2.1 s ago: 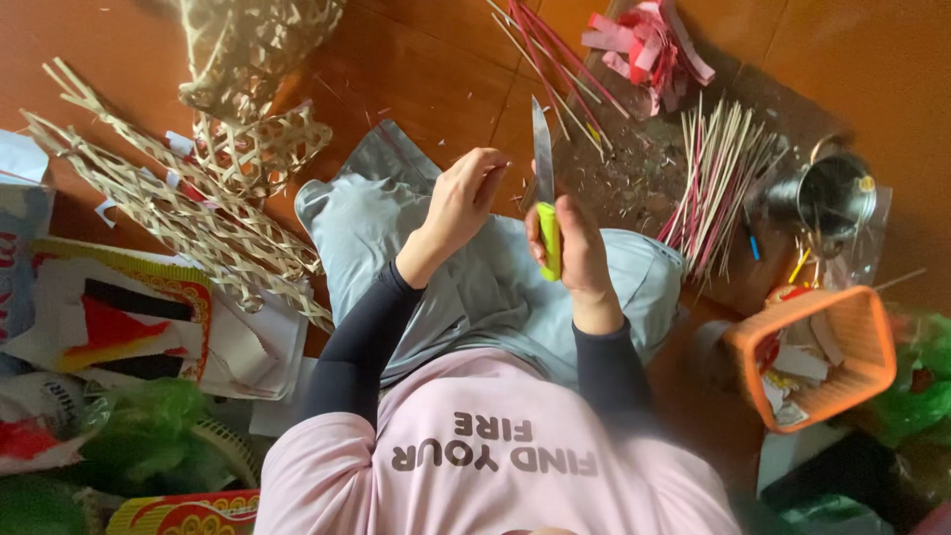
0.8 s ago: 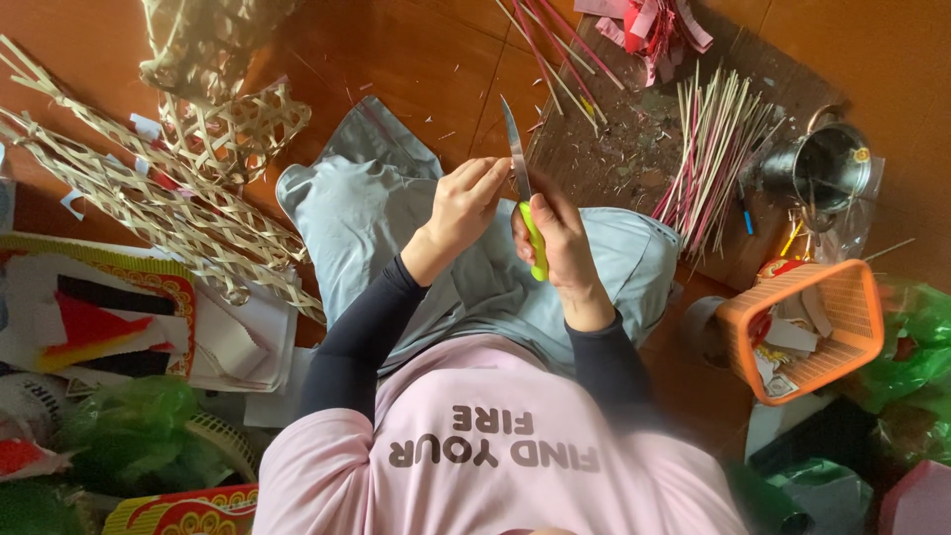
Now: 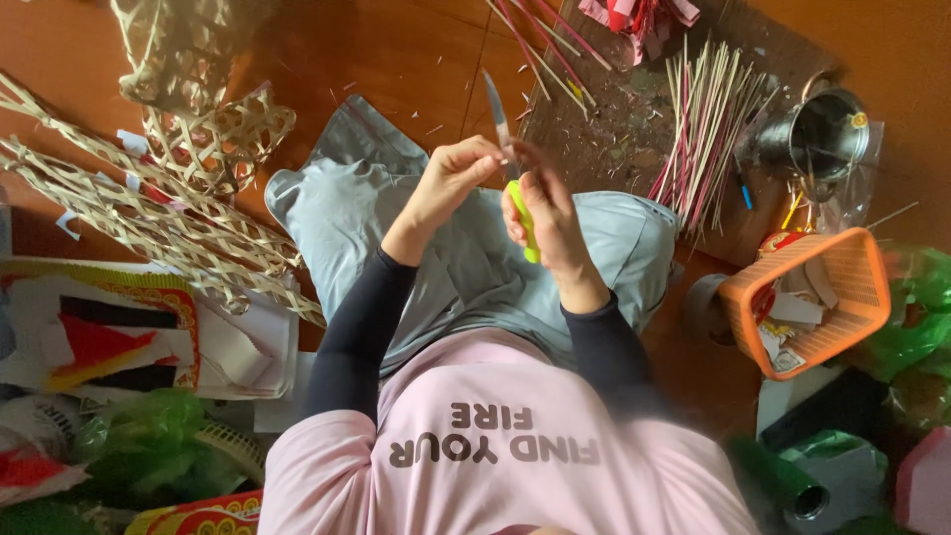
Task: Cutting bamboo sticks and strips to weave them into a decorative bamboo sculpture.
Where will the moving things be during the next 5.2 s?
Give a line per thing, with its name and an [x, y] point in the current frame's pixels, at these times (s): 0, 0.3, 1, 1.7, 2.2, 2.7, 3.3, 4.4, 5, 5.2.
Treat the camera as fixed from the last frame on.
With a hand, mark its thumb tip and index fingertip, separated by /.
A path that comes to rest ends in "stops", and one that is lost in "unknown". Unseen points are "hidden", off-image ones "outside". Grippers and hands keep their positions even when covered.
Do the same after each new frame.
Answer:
knife with yellow-green handle: [511, 172] [499, 181] [484, 217] [531, 168] [560, 197] [548, 201] [529, 198] [531, 205] [540, 193] [514, 200]
pale bamboo stick: [502, 162] [496, 174] [472, 169] [526, 155] [569, 187] [556, 190] [554, 187] [639, 173] [659, 137] [660, 155]
left hand: [499, 166]/[506, 165] [490, 170]/[492, 176] [468, 172]/[467, 178] [506, 159]/[510, 169] [537, 183]/[537, 189] [536, 188]/[533, 185] [519, 189]/[513, 192] [495, 194]/[492, 204] [495, 199]/[501, 191] [497, 198]/[499, 194]
right hand: [526, 173]/[508, 147] [513, 184]/[491, 184] [489, 189]/[472, 165] [543, 181]/[531, 216] [580, 202]/[552, 211] [568, 204]/[531, 202] [552, 205]/[515, 202] [553, 200]/[512, 181] [561, 189]/[521, 171] [534, 191]/[499, 201]

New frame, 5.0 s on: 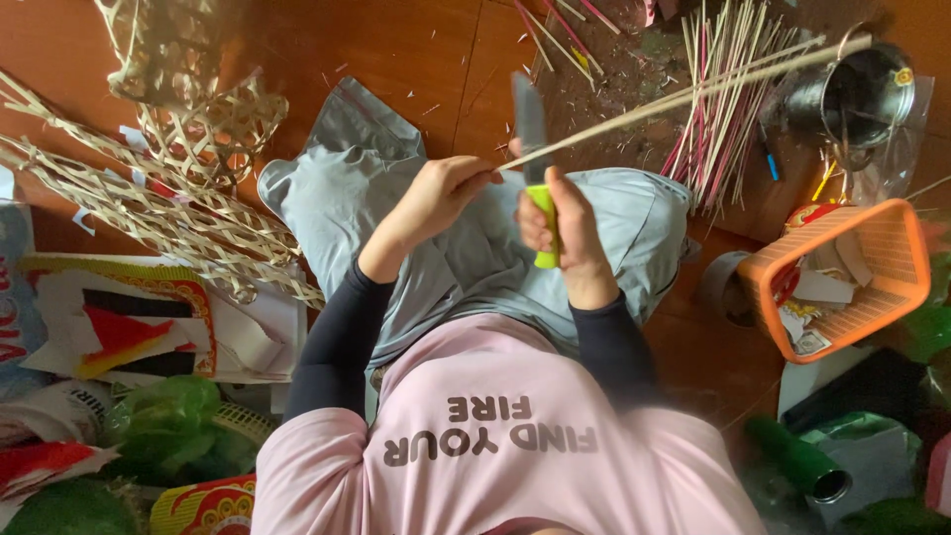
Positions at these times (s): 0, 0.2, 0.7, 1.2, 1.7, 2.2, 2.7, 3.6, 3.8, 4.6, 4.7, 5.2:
knife with yellow-green handle: [535, 174] [509, 181] [575, 171] [679, 153] [759, 139] [649, 148] [528, 158] [510, 178] [500, 183] stops
pale bamboo stick: [661, 107] [664, 127] [525, 87] [592, 163] [785, 97] hidden hidden hidden hidden hidden hidden hidden
red-dyed bamboo stick: hidden hidden hidden hidden hidden [540, 3] [409, 47] [475, 140] [480, 146] [485, 148] stops
left hand: [489, 181]/[495, 172] [491, 180]/[494, 175] [467, 153]/[467, 160] [477, 173]/[476, 175] [360, 142]/[358, 136] [386, 148]/[382, 145] [400, 94]/[392, 77] [480, 146]/[477, 133] [479, 152]/[481, 136] [484, 159]/[485, 140] [486, 159]/[486, 140] [485, 163]/[483, 148]
right hand: [556, 169]/[515, 151] [529, 171]/[494, 183] [547, 172]/[537, 163] [576, 172]/[571, 154] [759, 128]/[765, 126] [564, 71]/[576, 69] [513, 176]/[517, 178] [526, 179]/[493, 142] [517, 183]/[490, 143] [517, 183]/[490, 152] [516, 185]/[488, 154] [508, 186]/[489, 150]

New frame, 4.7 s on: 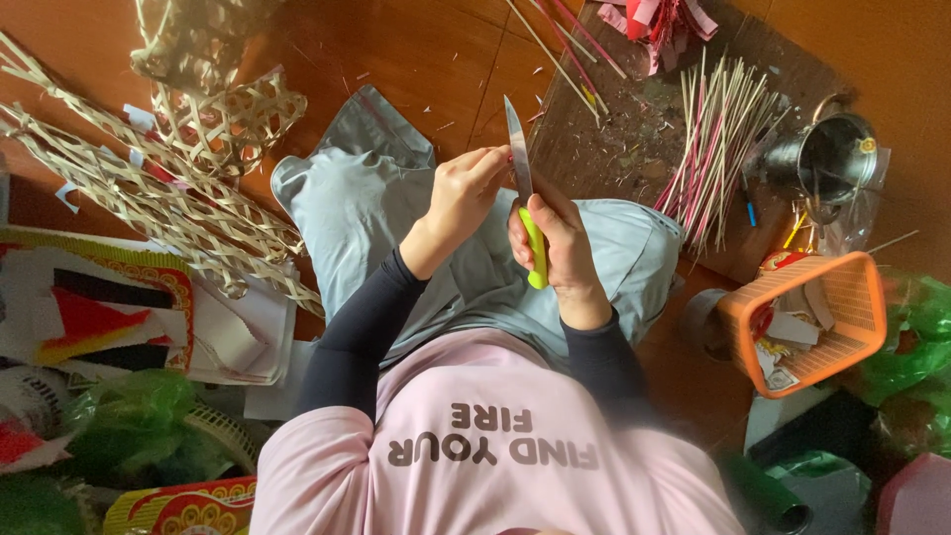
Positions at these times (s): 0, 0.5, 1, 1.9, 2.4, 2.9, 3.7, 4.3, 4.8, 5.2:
knife with yellow-green handle: [523, 195] [519, 193] [520, 189] [511, 184] [497, 187] [495, 183] [488, 185] [483, 185] [480, 192] [474, 206]
red-dyed bamboo stick: [508, 158] [507, 161] [510, 165] [504, 163] [495, 166] [496, 162] [490, 164] [487, 164] [489, 173] [484, 165]
left hand: [507, 169]/[511, 150] [504, 172]/[506, 157] [504, 179]/[509, 160] [499, 161]/[508, 162] [492, 158]/[497, 176] [488, 158]/[500, 168] [485, 160]/[493, 172] [481, 157]/[488, 178] [484, 170]/[484, 185] [479, 178]/[484, 156]
right hand: [537, 195]/[512, 164] [529, 196]/[512, 160] [528, 189]/[514, 174] [512, 187]/[519, 144] [504, 183]/[487, 182] [505, 178]/[488, 156] [493, 181]/[481, 188] [486, 180]/[474, 191] [484, 186]/[471, 180] [473, 185]/[467, 197]

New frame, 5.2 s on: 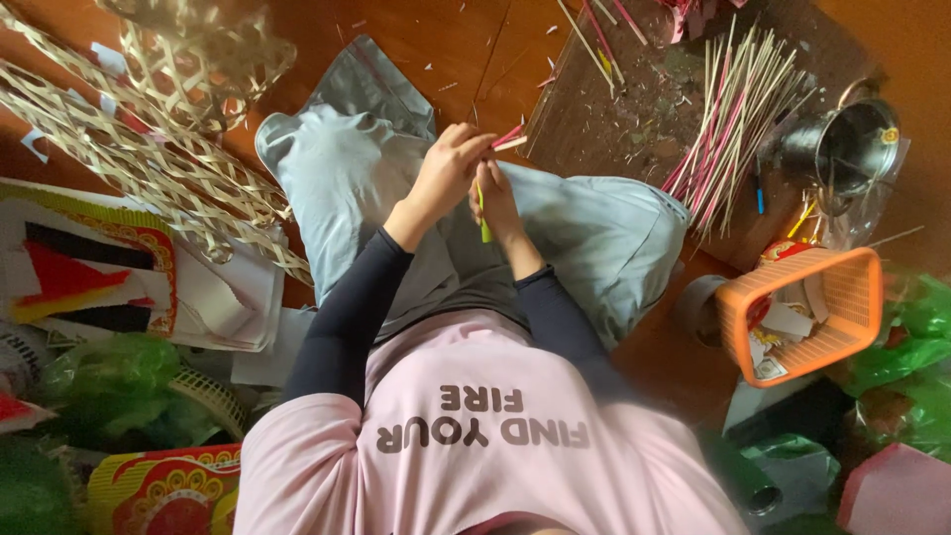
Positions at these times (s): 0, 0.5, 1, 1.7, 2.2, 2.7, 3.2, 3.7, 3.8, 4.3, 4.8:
knife with yellow-green handle: [480, 186] [484, 164] [560, 139] hidden hidden [587, 127] [548, 189] [518, 190] stops
red-dyed bamboo stick: [495, 144] [477, 122] [407, 56] [774, 144] hidden hidden hidden hidden hidden hidden hidden
red-dyed bamboo stick: hidden hidden hidden hidden outside outside [455, 114] [500, 162] [500, 162] [502, 159] [510, 159]
left hand: [488, 157]/[495, 134] [481, 139]/[477, 132] [431, 66]/[439, 66] [405, 129]/[409, 124] [416, 140]/[419, 133] [417, 116]/[418, 106] [461, 100]/[458, 87] [497, 171]/[499, 155] [497, 172]/[499, 156] stops
right hand: [480, 164]/[473, 175] [479, 168]/[474, 152] [554, 134]/[541, 129] [728, 176]/[741, 175] [666, 57]/[669, 52] [563, 135]/[564, 147] [531, 188]/[530, 176] [530, 192]/[505, 175] [529, 191]/[505, 175] [528, 194]/[508, 161] [531, 182]/[519, 178]

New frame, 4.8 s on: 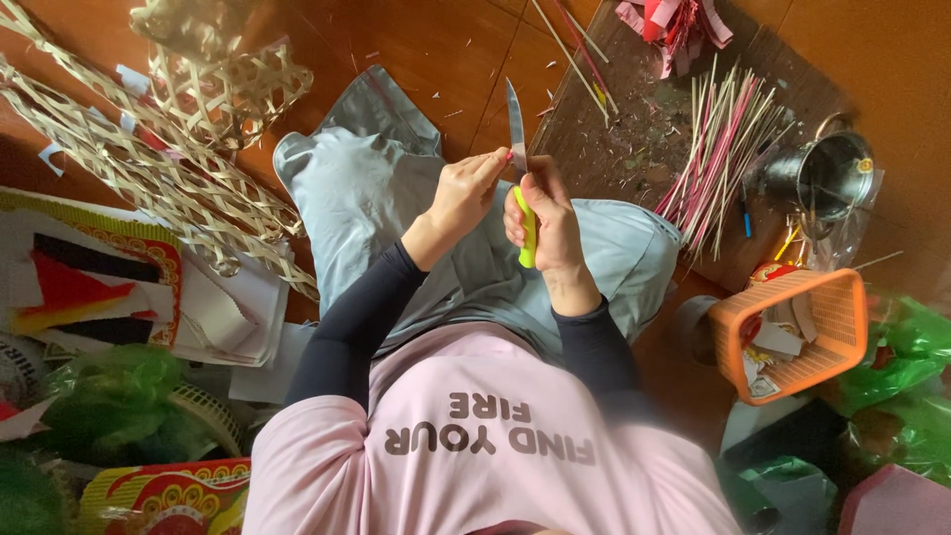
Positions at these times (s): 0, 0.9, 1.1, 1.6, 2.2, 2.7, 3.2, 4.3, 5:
knife with yellow-green handle: [520, 175] [518, 156] [515, 169] [508, 171] [500, 162] [503, 164] [500, 166] [526, 194] [530, 187]
red-dyed bamboo stick: [510, 156] [513, 159] [506, 157] [502, 157] [504, 163] [505, 162] [500, 168] [522, 180] [538, 165]
left hand: [496, 172]/[506, 152] [508, 158]/[516, 162] [504, 159]/[513, 165] [496, 157]/[506, 164] [498, 160]/[506, 168] [496, 159]/[507, 169] [497, 162]/[503, 173] [516, 184]/[513, 185] [500, 178]/[506, 181]
right hand: [530, 173]/[519, 171] [519, 170]/[512, 137] [527, 169]/[503, 150] [519, 173]/[497, 154] [501, 176]/[498, 163] [503, 174]/[507, 150] [496, 176]/[496, 162] [537, 194]/[520, 207] [551, 179]/[509, 161]

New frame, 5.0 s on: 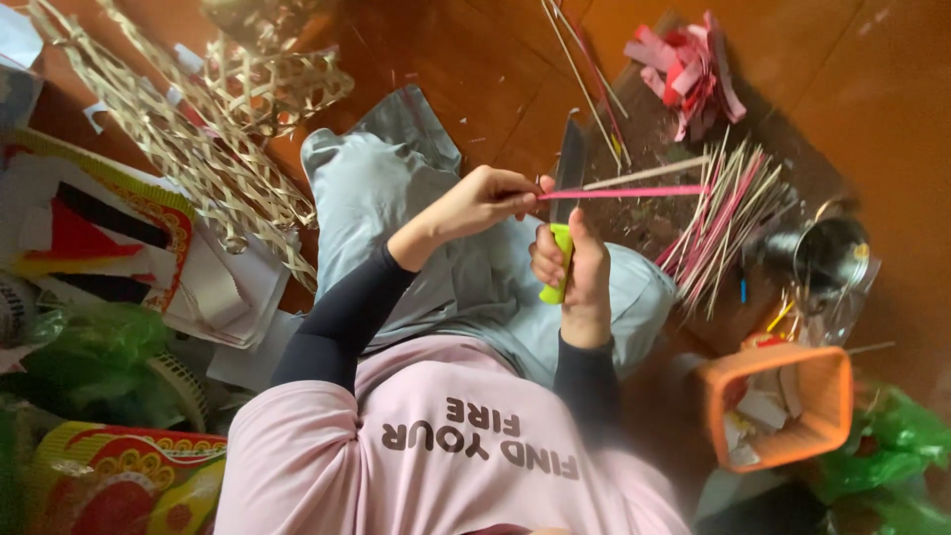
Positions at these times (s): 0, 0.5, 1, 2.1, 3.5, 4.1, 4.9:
knife with yellow-green handle: [562, 214] [566, 208] [561, 212] [515, 237] [628, 153] [585, 176] [553, 208]
red-dyed bamboo stick: [572, 195] [593, 176] [583, 202] [505, 127] outside [592, 135] [543, 163]
left hand: [535, 201]/[539, 205] [538, 196]/[549, 198] [536, 202]/[543, 199] [502, 148]/[503, 117] [478, 18]/[490, 16] [554, 171]/[561, 168] [529, 187]/[543, 172]
right hand: [584, 210]/[545, 187] [587, 205]/[552, 176] [570, 216]/[550, 186] [486, 246]/[486, 243] [624, 145]/[637, 135] [590, 154]/[570, 152] [550, 217]/[560, 191]

